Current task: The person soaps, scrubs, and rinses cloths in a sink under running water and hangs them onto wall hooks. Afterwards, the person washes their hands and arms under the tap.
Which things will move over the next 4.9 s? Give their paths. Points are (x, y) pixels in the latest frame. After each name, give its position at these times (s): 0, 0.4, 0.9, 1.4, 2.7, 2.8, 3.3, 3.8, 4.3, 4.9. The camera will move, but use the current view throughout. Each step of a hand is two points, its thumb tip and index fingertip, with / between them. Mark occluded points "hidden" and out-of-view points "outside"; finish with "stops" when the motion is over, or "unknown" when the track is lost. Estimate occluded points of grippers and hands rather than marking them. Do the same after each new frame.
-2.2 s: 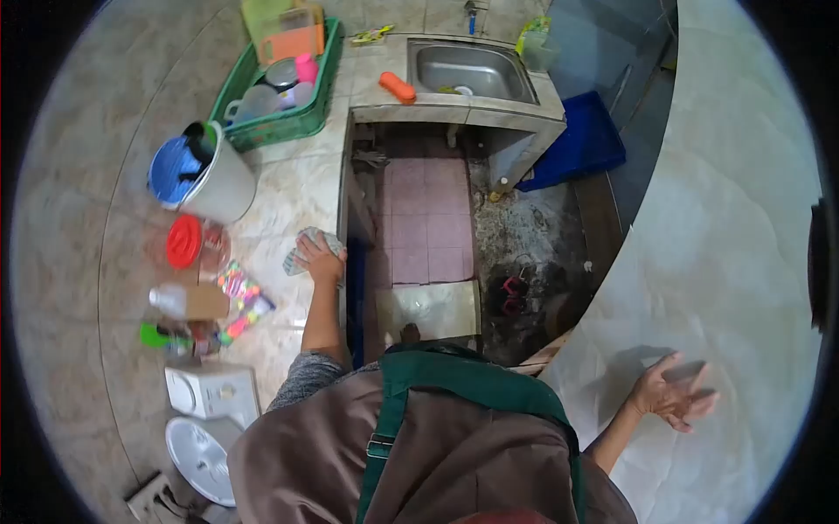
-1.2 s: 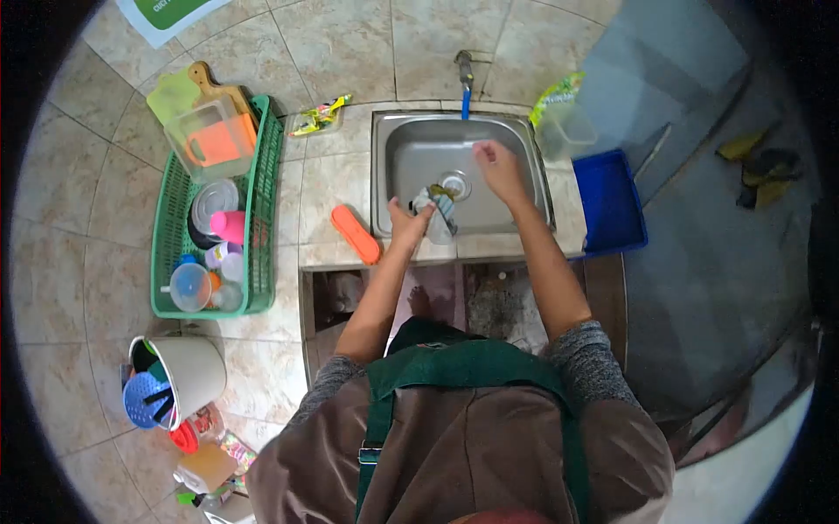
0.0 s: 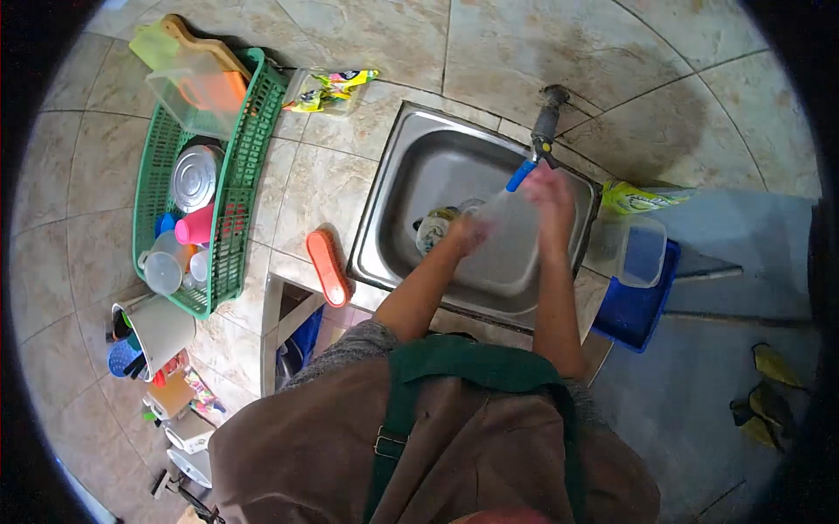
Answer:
yellow soap sachet: (312, 100) (315, 99) (357, 128) (459, 242) (443, 270) (442, 268) (450, 239) (463, 230) (458, 249) (293, 77)
left hand: (474, 211)/(481, 214) (339, 106)/(320, 100) (341, 146)/(344, 140) (445, 250)/(441, 236) (457, 247)/(460, 241) (456, 245)/(460, 242) (449, 230)/(450, 228) (440, 224)/(465, 232) (461, 241)/(457, 243) (300, 80)/(291, 80)
right hand: (529, 182)/(525, 180) (530, 143)/(531, 167) (484, 193)/(468, 197) (453, 230)/(454, 226) (447, 245)/(446, 230) (446, 241)/(444, 229) (462, 239)/(463, 238) (449, 235)/(467, 221) (458, 248)/(455, 257) (368, 79)/(374, 85)

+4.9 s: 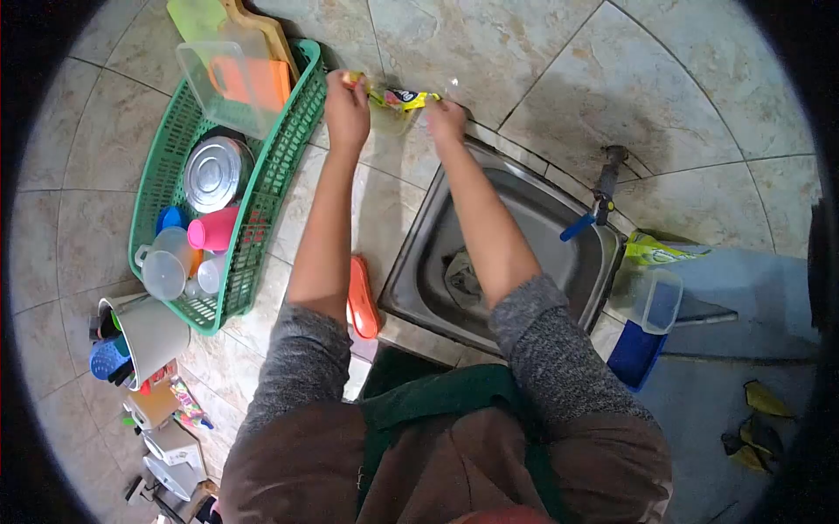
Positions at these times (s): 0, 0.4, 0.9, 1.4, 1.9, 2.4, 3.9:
yellow soap sachet: (357, 83) (369, 106) (395, 116) stops
yellow soap sachet with dark logo: (406, 100) (419, 99) (486, 212) (485, 274) (482, 290) (504, 306) (384, 93)
left hand: (366, 87)/(354, 85) (410, 126)/(389, 99) (493, 232)/(478, 207) (476, 287)/(474, 276) (471, 295)/(466, 289) (492, 299)/(484, 293) (402, 110)/(375, 105)
right hand: (426, 102)/(428, 109) (435, 98)/(437, 100) (499, 207)/(497, 204) (486, 284)/(487, 271) (480, 295)/(483, 299) (508, 308)/(505, 321) (459, 268)/(470, 256)

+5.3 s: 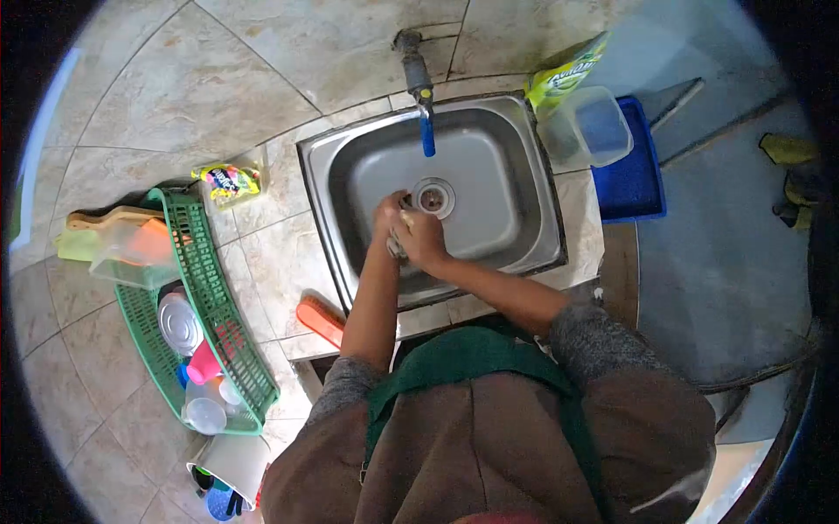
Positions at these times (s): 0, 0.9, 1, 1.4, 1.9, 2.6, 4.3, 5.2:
grey-green striped cloth: (400, 233) (421, 224) (420, 223) (418, 203) (424, 226) (429, 201) stops
left hand: (399, 202)/(405, 198) (414, 196)/(421, 197) (413, 190)/(422, 194) (403, 181)/(414, 189) (421, 201)/(417, 201) (421, 186)/(423, 189) (418, 188)/(433, 195) (408, 182)/(431, 189)
right hand: (397, 200)/(406, 216) (419, 105)/(423, 87) (433, 109)/(432, 91) (417, 193)/(422, 190) (438, 110)/(437, 89) (417, 178)/(425, 189) (429, 177)/(433, 195) (415, 170)/(426, 177)

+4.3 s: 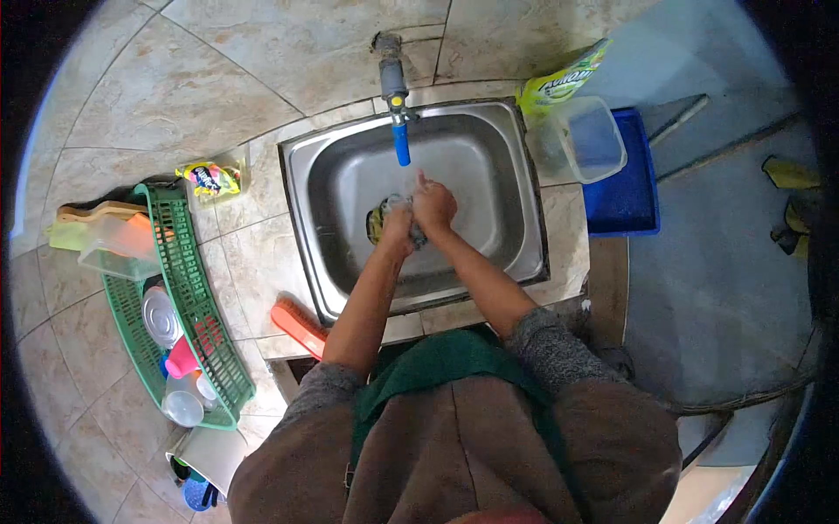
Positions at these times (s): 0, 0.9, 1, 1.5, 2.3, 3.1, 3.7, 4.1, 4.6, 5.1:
grey-green striped cloth: (410, 220) (404, 217) (388, 197) (393, 210) (414, 213) (415, 216) (397, 209) (414, 224) (404, 224) (397, 206)
left hand: (399, 194)/(414, 202) (389, 188)/(411, 196) (389, 189)/(409, 194) (401, 185)/(415, 192) (404, 183)/(418, 184) (400, 183)/(419, 187) (396, 197)/(414, 196) (403, 197)/(414, 199) (390, 197)/(411, 202) (390, 201)/(404, 202)
right hand: (408, 185)/(412, 203) (393, 178)/(404, 185) (384, 184)/(397, 199) (405, 180)/(413, 192) (405, 178)/(409, 185) (410, 161)/(416, 169) (383, 238)/(384, 233) (401, 186)/(410, 200) (403, 185)/(404, 204) (390, 190)/(395, 203)

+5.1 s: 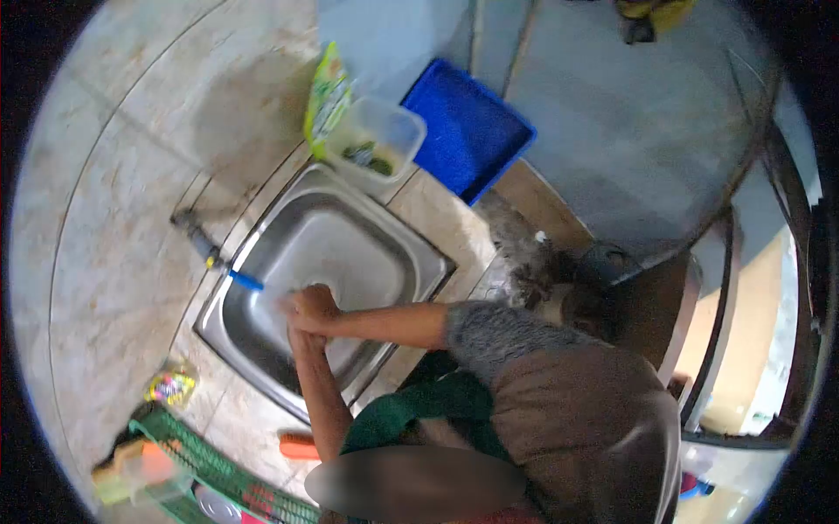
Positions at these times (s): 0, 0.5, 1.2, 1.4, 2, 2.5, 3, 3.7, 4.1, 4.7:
grey-green striped cloth: (299, 310) (292, 319) (303, 309) (319, 315) (298, 317) (291, 317) (293, 329) (287, 314) (304, 312) (291, 307)
left hand: (296, 308)/(307, 300) (296, 299)/(310, 290) (294, 307)/(307, 300) (297, 305)/(306, 298) (296, 309)/(305, 298) (286, 303)/(295, 289) (286, 306)/(294, 302) (279, 298)/(291, 294) (278, 300)/(295, 292) (278, 294)/(289, 286)
right hand: (276, 309)/(291, 312) (284, 311)/(300, 313) (281, 303)/(300, 311) (291, 290)/(306, 288) (282, 296)/(285, 289) (277, 288)/(289, 296) (276, 302)/(287, 306) (262, 290)/(274, 291) (270, 289)/(279, 285) (267, 296)/(283, 303)

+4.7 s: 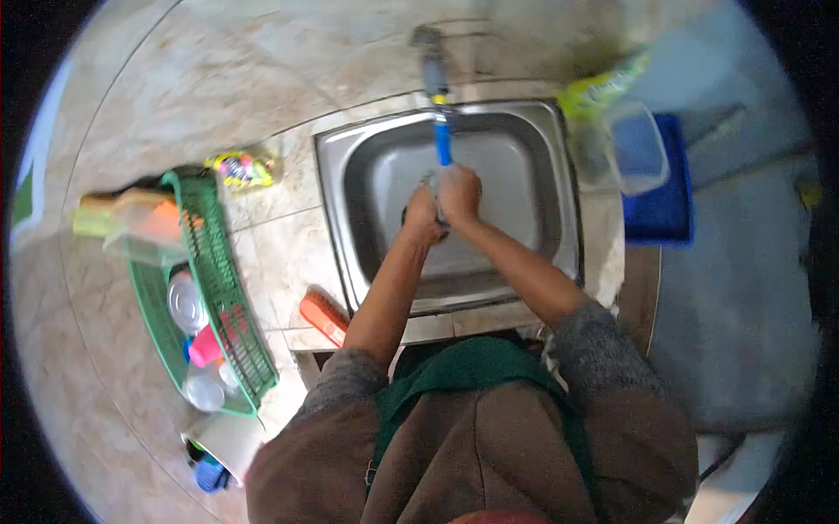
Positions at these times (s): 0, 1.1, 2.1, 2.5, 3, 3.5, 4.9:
grey-green striped cloth: (437, 196) (456, 197) (435, 190) (439, 206) (439, 214) (449, 196) (463, 220)
left hand: (433, 175)/(447, 178) (434, 179)/(443, 188) (415, 179)/(435, 176) (415, 194)/(427, 192) (428, 186)/(448, 190) (430, 188)/(447, 192) (461, 218)/(460, 214)
right hand: (430, 170)/(433, 188) (462, 173)/(462, 159) (445, 169)/(442, 168) (444, 188)/(447, 182) (451, 175)/(457, 183) (415, 233)/(418, 226) (456, 233)/(435, 213)

